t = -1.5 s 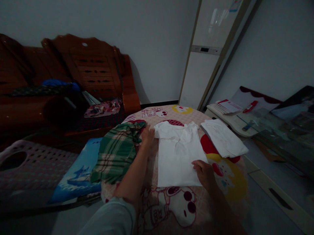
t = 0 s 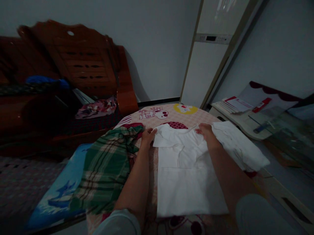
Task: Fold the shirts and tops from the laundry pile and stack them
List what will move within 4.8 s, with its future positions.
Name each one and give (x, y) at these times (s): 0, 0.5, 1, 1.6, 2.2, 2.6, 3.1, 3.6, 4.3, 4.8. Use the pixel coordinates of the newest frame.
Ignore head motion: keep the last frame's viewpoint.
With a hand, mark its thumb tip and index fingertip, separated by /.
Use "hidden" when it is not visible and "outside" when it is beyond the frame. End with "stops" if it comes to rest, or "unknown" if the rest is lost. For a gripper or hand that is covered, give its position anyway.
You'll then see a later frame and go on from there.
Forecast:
left hand: (155, 130)/(155, 130) (151, 133)/(153, 128) (154, 134)/(161, 124) (153, 132)/(151, 129) (158, 125)/(156, 118) (154, 132)/(154, 125) (153, 132)/(154, 126) (153, 132)/(154, 127) (158, 133)/(161, 125) (159, 127)/(158, 124)

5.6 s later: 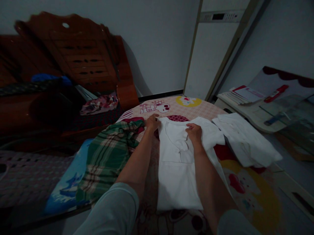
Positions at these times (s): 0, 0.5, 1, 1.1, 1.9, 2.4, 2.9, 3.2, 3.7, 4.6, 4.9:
left hand: (158, 123)/(158, 117) (162, 123)/(164, 116) (173, 136)/(175, 129) (174, 136)/(175, 129) (175, 136)/(175, 128) (175, 136)/(176, 128) (177, 138)/(179, 131) (182, 141)/(181, 131) (182, 140)/(181, 130) (182, 140)/(181, 130) (185, 134)/(185, 128)
right hand: (187, 129)/(186, 125) (186, 126)/(185, 123) (187, 126)/(186, 124) (186, 127)/(186, 125) (183, 128)/(184, 130) (178, 133)/(181, 131) (183, 137)/(187, 124) (185, 134)/(184, 125) (213, 133)/(210, 131) (211, 133)/(207, 132) (193, 132)/(189, 130)

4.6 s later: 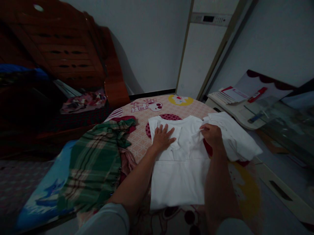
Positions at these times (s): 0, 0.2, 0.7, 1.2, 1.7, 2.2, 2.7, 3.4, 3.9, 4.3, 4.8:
left hand: (174, 139)/(173, 129) (178, 132)/(177, 126) (180, 134)/(179, 131) (177, 133)/(178, 129) (174, 134)/(175, 129) (173, 130)/(175, 130) (170, 136)/(176, 129) (170, 134)/(173, 128) stops
right hand: (203, 131)/(199, 130) (186, 130)/(182, 129) (192, 125)/(189, 123) (200, 121)/(196, 119) (191, 117)/(189, 119) (198, 119)/(194, 117) (193, 117)/(190, 117) (196, 118)/(192, 117) (195, 119)/(196, 118) (197, 119)/(196, 118) (183, 146)/(185, 145)

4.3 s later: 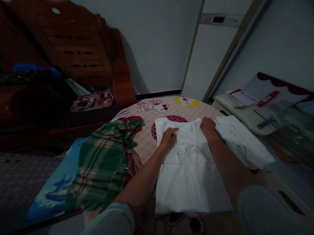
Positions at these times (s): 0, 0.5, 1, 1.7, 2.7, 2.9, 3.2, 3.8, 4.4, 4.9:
left hand: (175, 135)/(179, 129) (174, 134)/(179, 130) (176, 134)/(176, 126) (179, 138)/(180, 131) (167, 151)/(169, 142) stops
right hand: (203, 121)/(202, 121) (189, 150)/(191, 148) (189, 150)/(186, 150) (184, 152)/(181, 143) (183, 149)/(182, 142) (183, 149)/(182, 142) (183, 149)/(182, 142) (181, 150)/(182, 142) (183, 138)/(182, 138) (183, 137)/(182, 137)

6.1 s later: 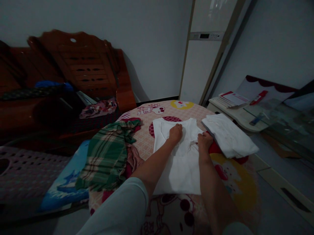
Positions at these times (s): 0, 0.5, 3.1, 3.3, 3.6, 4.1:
left hand: (179, 129)/(181, 128) (171, 126)/(172, 125) (170, 136)/(173, 130) (170, 136)/(173, 130) (171, 136)/(171, 131) (165, 132)/(168, 128)
right hand: (200, 135)/(199, 136) (201, 135)/(199, 137) (195, 126)/(197, 126) (193, 125)/(195, 125) (190, 124)/(191, 122) (193, 144)/(190, 142)

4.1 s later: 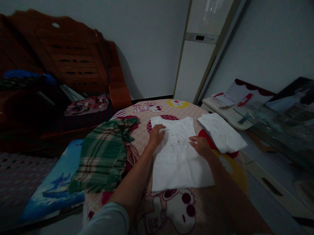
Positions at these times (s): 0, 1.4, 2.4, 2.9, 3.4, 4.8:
white T-shirt: (178, 153) (178, 138) (174, 134) (175, 135) stops
left hand: (164, 130)/(166, 127) (160, 122)/(161, 120) (169, 134)/(170, 126) (152, 140)/(153, 136) (157, 147)/(155, 141) (155, 152)/(154, 143)
right hand: (190, 142)/(187, 139) (199, 121)/(197, 119) (178, 132)/(177, 126) (199, 140)/(197, 136) (200, 144)/(198, 142) (199, 145)/(199, 141)

